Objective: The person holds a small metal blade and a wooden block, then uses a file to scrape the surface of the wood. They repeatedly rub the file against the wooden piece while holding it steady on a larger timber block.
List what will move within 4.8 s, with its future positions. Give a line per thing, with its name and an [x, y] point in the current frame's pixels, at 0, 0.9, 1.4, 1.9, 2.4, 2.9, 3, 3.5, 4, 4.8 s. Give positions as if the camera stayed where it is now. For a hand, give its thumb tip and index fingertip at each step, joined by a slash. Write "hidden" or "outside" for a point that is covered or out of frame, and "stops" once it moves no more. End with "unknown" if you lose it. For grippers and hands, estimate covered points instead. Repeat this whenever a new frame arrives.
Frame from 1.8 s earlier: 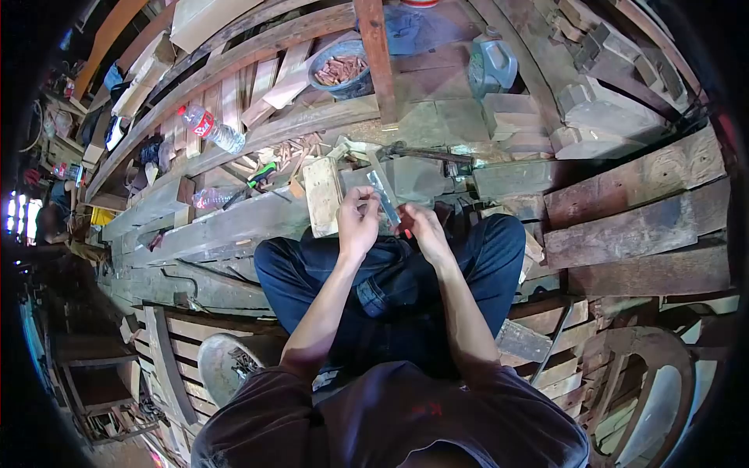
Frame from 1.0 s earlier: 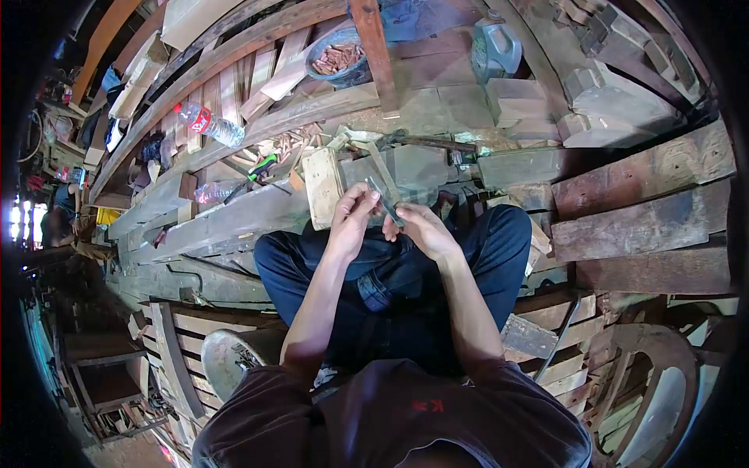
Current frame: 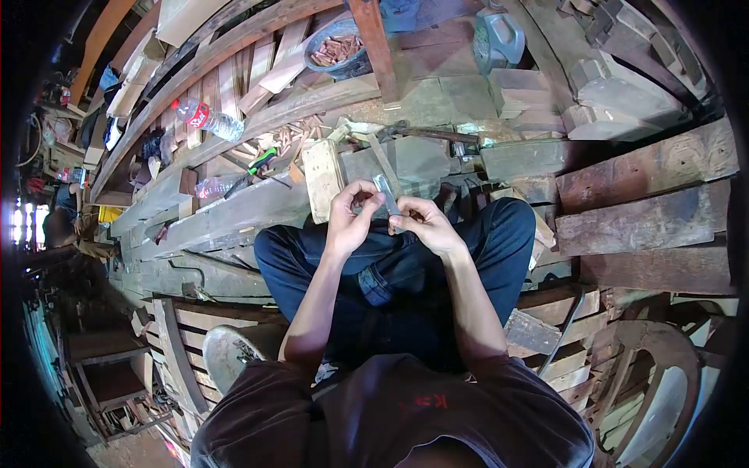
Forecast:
small flat metal blade: [389, 201] [442, 165] [409, 180] [405, 184] [403, 185] [409, 189] [410, 188] [412, 190] [411, 190] [405, 192]
left hand: [381, 195]/[378, 196] [380, 191]/[382, 190] [407, 171]/[405, 167] [398, 163]/[398, 171] [394, 161]/[397, 172] [405, 173]/[401, 170] [405, 173]/[399, 167] [408, 177]/[404, 173] [406, 177]/[404, 172] [398, 171]/[396, 173]
right hand: [390, 220]/[398, 226] [431, 180]/[430, 182] [406, 200]/[408, 203] [406, 207]/[411, 212] [406, 207]/[407, 210] [408, 199]/[410, 202] [409, 198]/[411, 201] [413, 199]/[416, 204] [409, 202]/[413, 206] [407, 206]/[410, 208]

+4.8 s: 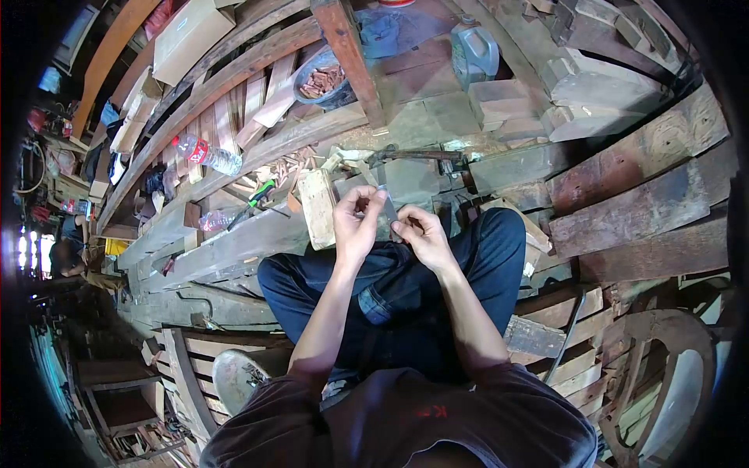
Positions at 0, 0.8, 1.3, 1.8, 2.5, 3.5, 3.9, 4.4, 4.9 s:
small flat metal blade: [390, 212] [392, 216] [394, 218] [390, 215] [386, 217] [354, 223] [350, 224] [336, 232] [324, 239]
left hand: [381, 193]/[379, 195] [376, 196]/[378, 196] [386, 197]/[390, 186] [384, 204]/[384, 203] [382, 198]/[382, 200] [349, 205]/[351, 208] [344, 209]/[344, 209] [351, 210]/[353, 210] [313, 224]/[317, 225]
right hand: [393, 225]/[396, 226] [410, 210]/[395, 225] [402, 227]/[399, 234] [389, 228]/[393, 229] [385, 232]/[390, 232] [366, 221]/[364, 218] [352, 211]/[352, 208] [345, 214]/[344, 214] [393, 168]/[335, 155]

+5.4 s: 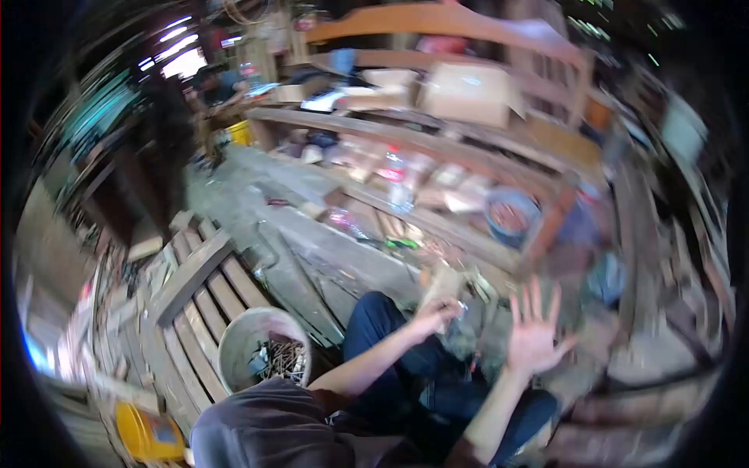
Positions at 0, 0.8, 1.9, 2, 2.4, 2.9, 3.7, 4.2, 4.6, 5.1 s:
small flat metal blade: [452, 319] [450, 330] [510, 350] [515, 352] [523, 362] [528, 369] [519, 372] [479, 331] [470, 316] [468, 312]
left hand: [459, 310]/[462, 310] [467, 314]/[467, 317] [534, 352]/[537, 348] [538, 354]/[540, 352] [547, 365]/[550, 362] [553, 374]/[554, 375] [546, 373]/[548, 372] [485, 304]/[484, 304] [473, 288]/[471, 288] [455, 286]/[454, 273]
right hand: [583, 333]/[558, 284] [605, 347]/[582, 284] outside outside outside outside [532, 464]/[538, 462] [473, 340]/[469, 341] [474, 318]/[471, 318] [467, 321]/[477, 320]

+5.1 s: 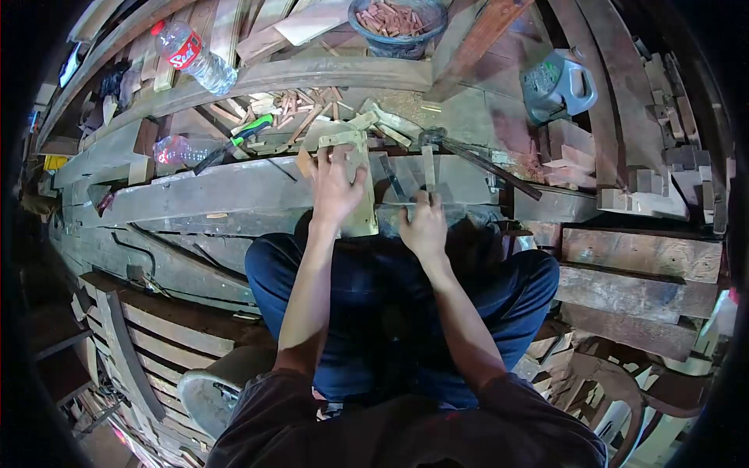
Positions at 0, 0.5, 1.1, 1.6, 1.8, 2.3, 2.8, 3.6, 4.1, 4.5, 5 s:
long flat file with red and black handle: [431, 188] [431, 200] [431, 200] [435, 197] [443, 193] [440, 194] [452, 196] [449, 240] [437, 241] [447, 220] [452, 215]
pale rectangular wooden block: [346, 184] [347, 181] [347, 184] [349, 185] [351, 180] [351, 180] [372, 176] [356, 165] [352, 165] [348, 169] [351, 180]
left hand: [361, 168]/[350, 148] [379, 196]/[350, 162] [405, 193]/[385, 178] [403, 197]/[397, 169] [380, 195]/[344, 160] [377, 208]/[338, 164] [391, 196]/[347, 157] [375, 184]/[329, 149] [371, 183]/[323, 150] [374, 186]/[326, 149] [394, 194]/[373, 166]
right hand: [406, 209]/[419, 198] [424, 236]/[442, 225] [429, 233]/[436, 234] [434, 226]/[438, 226] [440, 221]/[445, 220] [437, 220]/[443, 220] [460, 224]/[466, 227] [467, 260]/[474, 262] [453, 258]/[461, 263] [460, 246]/[467, 250] [465, 242]/[471, 245]

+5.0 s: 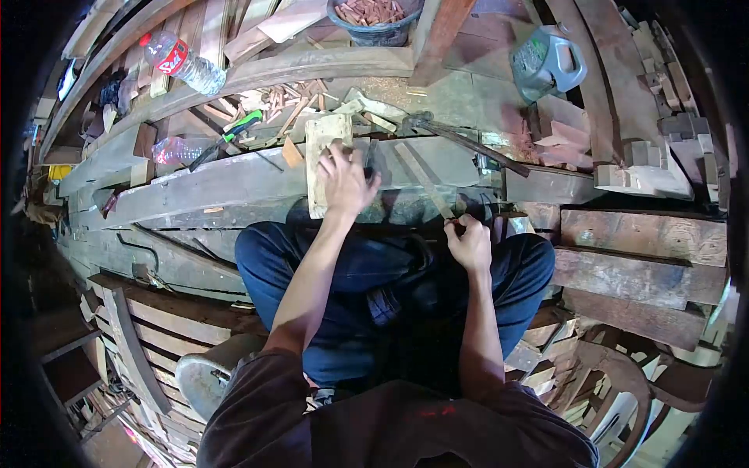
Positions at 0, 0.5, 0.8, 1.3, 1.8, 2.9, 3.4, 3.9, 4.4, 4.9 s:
long flat file with red and black handle: [434, 195] [446, 188] [443, 188] [433, 189] [457, 205] [470, 256] [469, 255] [467, 251] [462, 248] [442, 208]
left hand: [376, 178]/[353, 151] [374, 175]/[378, 156] [379, 176]/[386, 156] [386, 181]/[385, 157] [390, 197]/[376, 180] [375, 184]/[364, 159] [367, 169]/[368, 155] [366, 168]/[368, 153] [382, 194]/[377, 172] [384, 203]/[375, 179]
right hand: [449, 222]/[457, 226] [456, 213]/[461, 219] [455, 215]/[459, 221] [446, 226]/[453, 219] [459, 244]/[461, 232] [454, 285]/[457, 284] [453, 286]/[457, 281] [451, 285]/[455, 278] [452, 280]/[455, 271] [438, 239]/[445, 241]

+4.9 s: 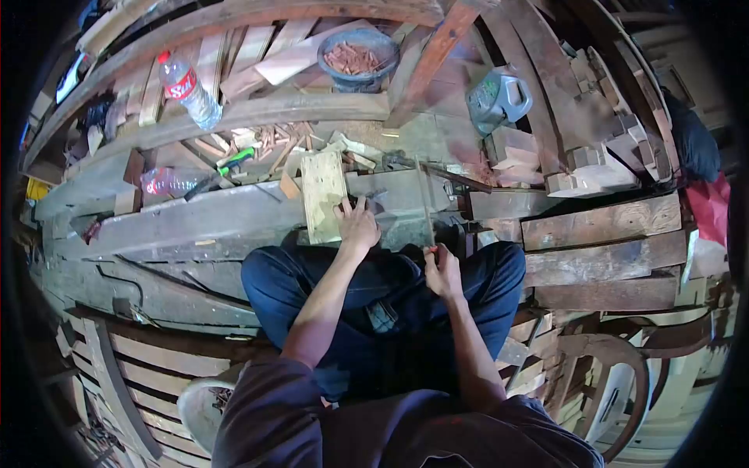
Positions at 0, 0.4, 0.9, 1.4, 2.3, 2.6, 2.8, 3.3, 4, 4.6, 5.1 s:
long flat file with red and black handle: [427, 222] [400, 238] [407, 228] [403, 234] [400, 241] [401, 236] [416, 225] [417, 220] [425, 218] [421, 219] [408, 217]
pale rectangular wooden block: [324, 197] [324, 197] [324, 197] [324, 197] [324, 197] [324, 197] [324, 197] [327, 191] [338, 182] [346, 198] [344, 198]
left hand: [375, 226]/[366, 207] [372, 227]/[364, 202] [370, 227]/[363, 203] [372, 227]/[365, 200] [371, 229]/[364, 202] [371, 228]/[364, 201] [366, 210]/[351, 188] [351, 222]/[317, 179] [359, 203]/[321, 169] [366, 181]/[347, 157] [358, 177]/[352, 158]
right hand: [428, 247]/[432, 250] [403, 257]/[410, 264] [406, 255]/[411, 261] [407, 257]/[411, 263] [403, 257]/[410, 265] [405, 254]/[410, 263] [416, 250]/[413, 258] [433, 231]/[425, 253] [438, 231]/[432, 254] [432, 232]/[426, 252] [411, 240]/[419, 242]

